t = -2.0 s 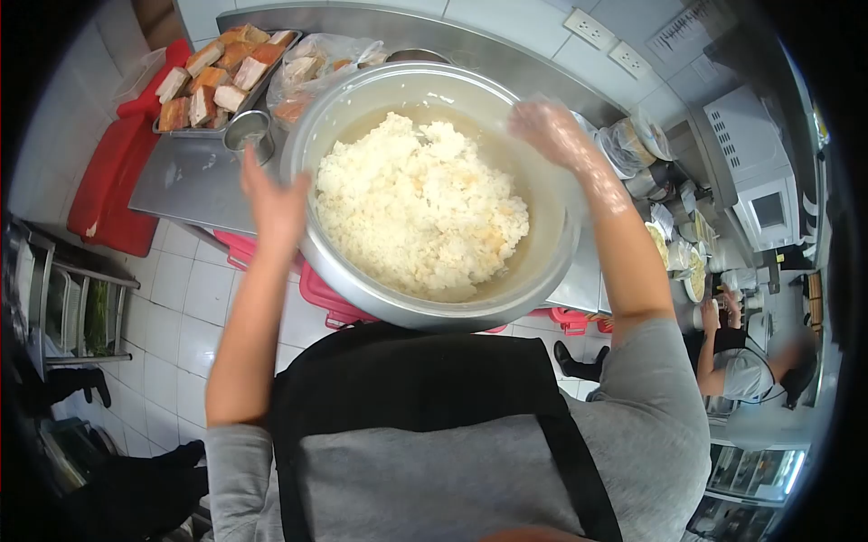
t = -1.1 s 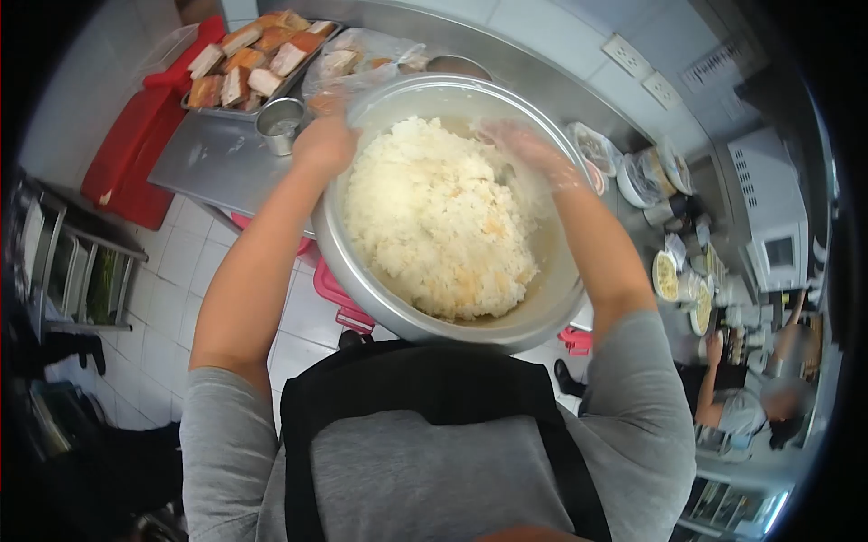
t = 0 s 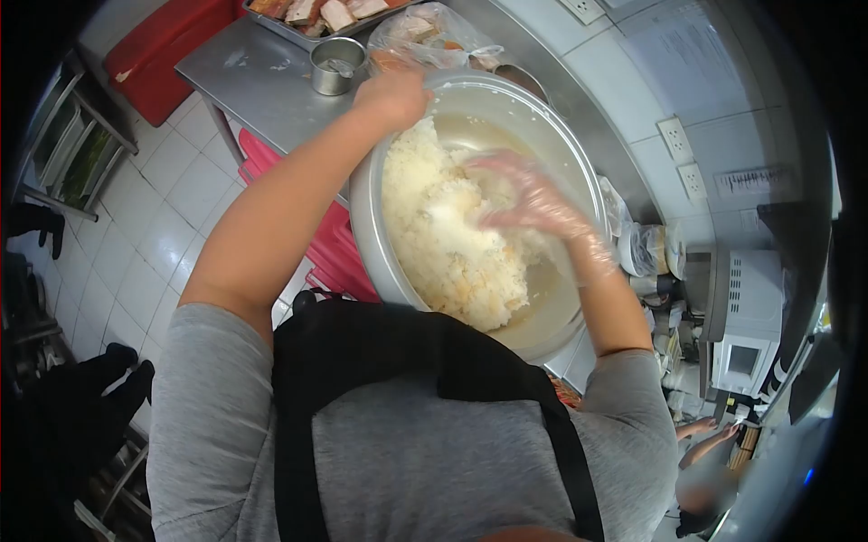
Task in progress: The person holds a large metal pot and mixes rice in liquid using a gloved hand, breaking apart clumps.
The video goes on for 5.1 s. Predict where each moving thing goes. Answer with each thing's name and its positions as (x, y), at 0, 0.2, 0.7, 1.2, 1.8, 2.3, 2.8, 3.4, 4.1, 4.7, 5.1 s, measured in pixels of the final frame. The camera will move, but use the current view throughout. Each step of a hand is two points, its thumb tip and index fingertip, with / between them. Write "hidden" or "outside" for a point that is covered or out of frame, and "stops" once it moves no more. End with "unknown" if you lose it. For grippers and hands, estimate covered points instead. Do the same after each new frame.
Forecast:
mound of white rice: (450, 230) (453, 229) (454, 225) (456, 219) (457, 221) (454, 221) (460, 220) (460, 228) (465, 246) (474, 233) (473, 231)
left hand: (425, 93)/(417, 81) (425, 94)/(417, 79) (429, 95)/(419, 82) (427, 93)/(420, 76) (422, 100)/(414, 77) (421, 102)/(413, 78) (421, 107)/(416, 82) (435, 107)/(433, 82) stops
right hand: (482, 209)/(472, 169) (452, 238)/(439, 203) (497, 239)/(516, 209) (419, 211)/(440, 160) (462, 232)/(461, 219) (480, 201)/(483, 199) (501, 219)/(504, 216) (441, 132)/(434, 132) (481, 214)/(474, 200) (517, 278)/(535, 249) (481, 336)/(451, 290)

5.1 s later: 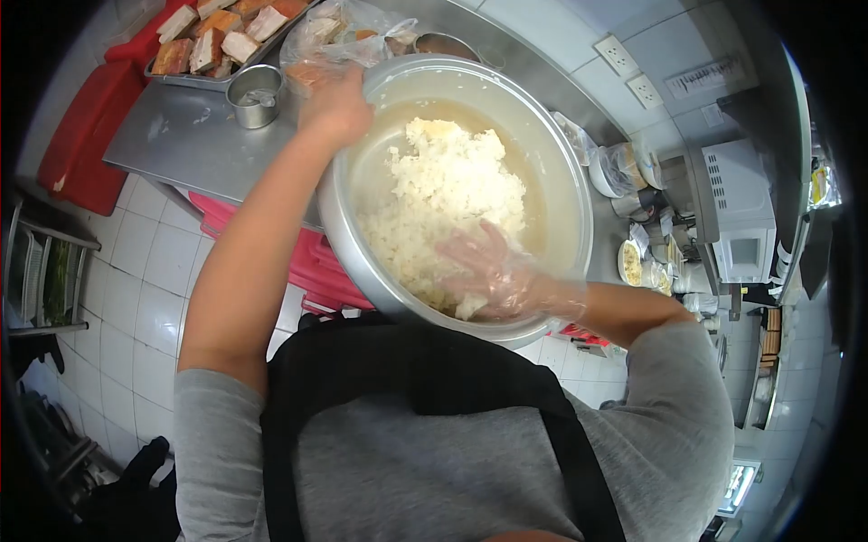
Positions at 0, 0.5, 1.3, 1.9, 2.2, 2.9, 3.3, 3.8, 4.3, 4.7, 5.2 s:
mound of white rice: (445, 214) (436, 219) (437, 217) (431, 202) (432, 204) (436, 215) (445, 210) (433, 222) (437, 215) (442, 216) (444, 212)
left hand: (366, 106)/(355, 81) (373, 105)/(363, 75) (340, 152)/(320, 105) (340, 140)/(321, 90) (335, 132)/(319, 89) (343, 126)/(320, 91) (343, 128)/(332, 96) stops
right hand: (485, 312)/(442, 279) (424, 221)/(423, 166) (490, 233)/(489, 231) (396, 215)/(397, 212) (421, 112)/(413, 114) (480, 228)/(466, 222) (432, 225)/(432, 221) (388, 129)/(391, 121) (346, 180)/(348, 170) (458, 239)/(443, 228) (399, 214)/(395, 167)

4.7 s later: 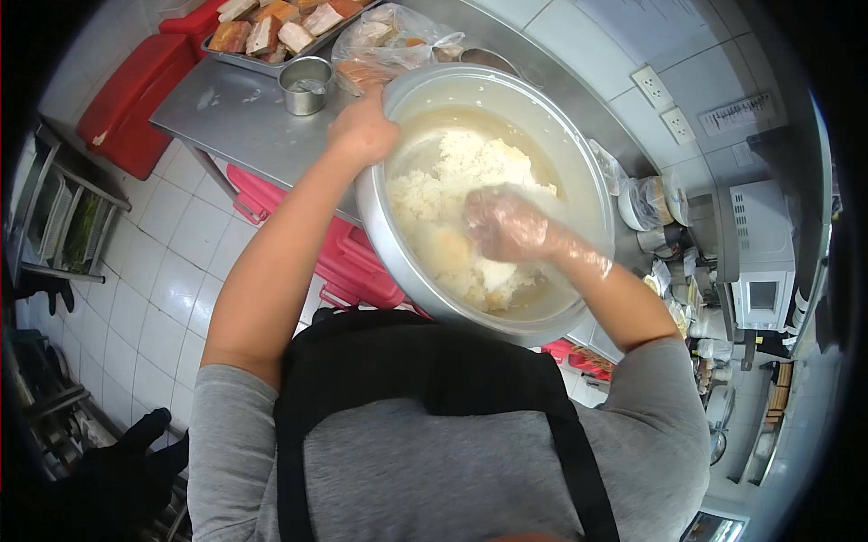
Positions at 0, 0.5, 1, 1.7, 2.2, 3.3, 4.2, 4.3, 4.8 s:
left hand: (385, 124)/(378, 94) (386, 126)/(380, 92) (387, 127)/(377, 82) (397, 130)/(384, 88) (401, 131)/(386, 101) (398, 128)/(381, 98) (397, 136)/(384, 104) (397, 137)/(383, 106) (404, 125)/(380, 101)
right hand: (480, 241)/(468, 228) (428, 212)/(430, 167) (439, 219)/(438, 212) (478, 179)/(477, 179) (561, 192)/(564, 196) (520, 198)/(508, 193) (457, 244)/(443, 211) (451, 207)/(442, 177) (427, 211)/(420, 185)

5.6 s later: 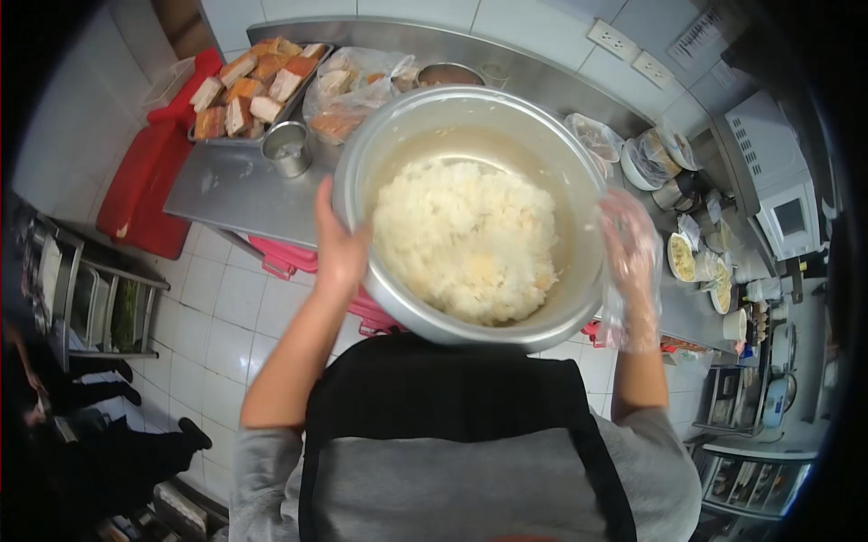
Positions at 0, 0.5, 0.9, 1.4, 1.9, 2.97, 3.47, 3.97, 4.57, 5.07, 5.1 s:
large metal pot: (471, 217) (475, 218) (464, 214) (456, 210) (456, 213) (450, 213) (474, 211) (466, 211) (501, 231) (475, 225) (473, 226)
mound of white rice: (462, 241) (468, 244) (471, 233) (452, 239) (443, 243) (463, 242) (462, 238) (525, 258) (514, 253) (490, 243) (488, 243)
left hand: (367, 220)/(323, 178) (359, 181)/(340, 143) (358, 217)/(304, 176) (345, 210)/(311, 167) (344, 210)/(307, 166) (352, 214)/(316, 168) (358, 213)/(326, 167) (369, 131)/(371, 96) (335, 181)/(307, 143) (353, 229)/(303, 186) (352, 228)/(303, 185)
right hand: (604, 224)/(606, 201) (587, 274)/(621, 243) (551, 173)/(545, 168) (441, 174)/(441, 173) (412, 153)/(410, 158) (465, 186)/(467, 188) (440, 190)/(443, 188) (540, 314)/(544, 300) (596, 288)/(629, 262) (569, 211)/(569, 190) (560, 203)/(559, 185)

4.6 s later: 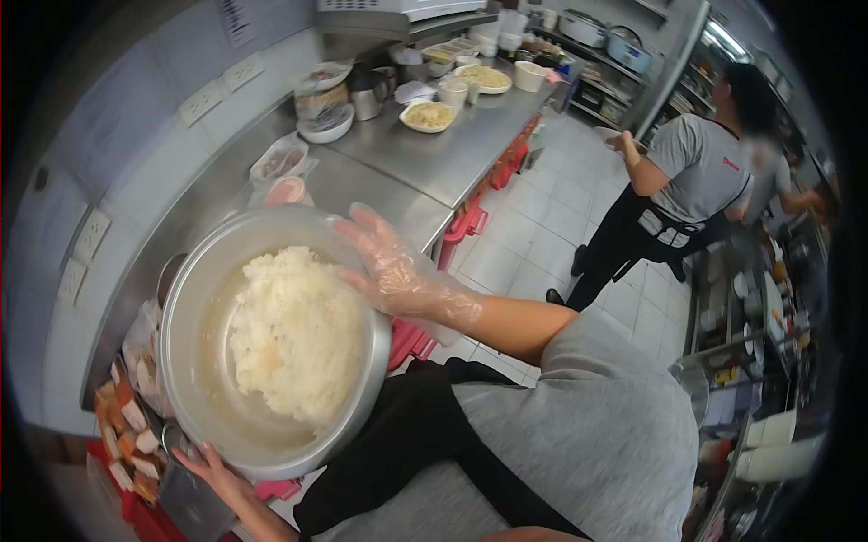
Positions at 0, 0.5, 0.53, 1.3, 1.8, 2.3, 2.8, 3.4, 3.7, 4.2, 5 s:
large metal pot: (274, 341) (267, 356) (270, 356) (253, 371) (249, 381) (244, 384) (244, 379) (246, 377) (249, 375) stops
mound of white rice: (298, 336) (285, 351) (287, 350) (273, 389) (283, 376) (281, 383) (284, 377) (282, 369) (269, 387) (290, 352) (281, 336)
left hand: (206, 439)/(174, 441) (239, 450)/(201, 464) (239, 450)/(201, 463) (242, 453)/(197, 460) (244, 455)/(201, 460) (248, 453)/(202, 455) (243, 447)/(198, 452) (243, 445)/(197, 455) (241, 443)/(198, 454) (243, 443)/(199, 452) (248, 440)/(201, 453)
right hand: (351, 277)/(337, 233) (291, 257)/(276, 246) (284, 259)/(273, 249) (284, 422)/(256, 420) (251, 294)/(258, 288) (238, 368)/(236, 345) (283, 375)/(275, 371) (256, 383)/(255, 380) (208, 378)/(206, 379) (233, 316)/(233, 307) (254, 321)/(257, 318)

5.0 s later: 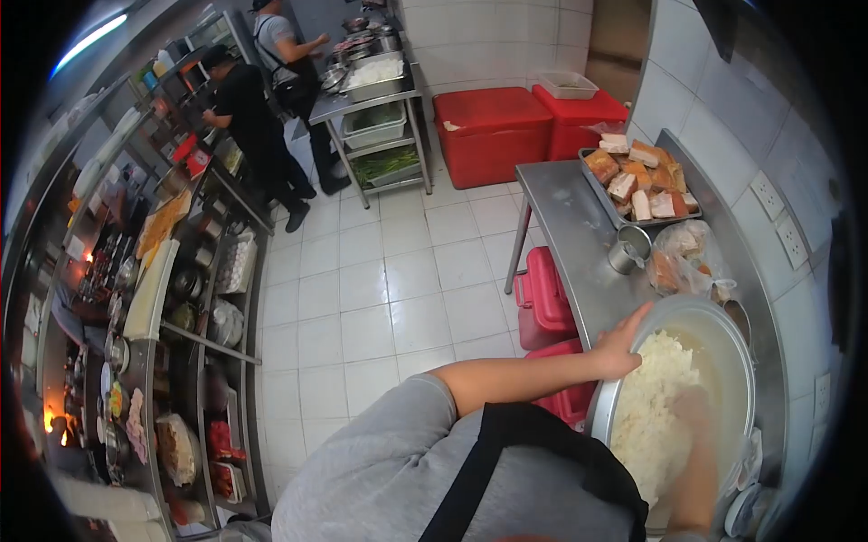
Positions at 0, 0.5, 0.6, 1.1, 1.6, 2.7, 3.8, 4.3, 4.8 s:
large metal pot: (673, 413) (672, 410) (675, 407) (673, 414) (677, 405) (678, 407) (685, 395) (683, 389) (682, 386)
mound of white rice: (654, 413) (646, 414) (645, 425) (649, 422) (649, 417) (652, 422) (664, 410) (657, 418) (667, 391)
left hand: (631, 360)/(644, 301) (632, 356)/(646, 296) (634, 354)/(645, 295) (637, 355)/(647, 300) (638, 356)/(651, 300) (640, 359)/(647, 306) (616, 444)/(644, 426) (603, 439)/(626, 417) (602, 443)/(631, 422)
right hand: (678, 399)/(678, 402) (670, 357)/(668, 356) (655, 379)/(647, 367) (661, 465)/(661, 454) (687, 370)/(684, 374) (653, 465)/(656, 459) (716, 393)/(713, 398) (667, 462)/(671, 453) (710, 373)/(706, 382)

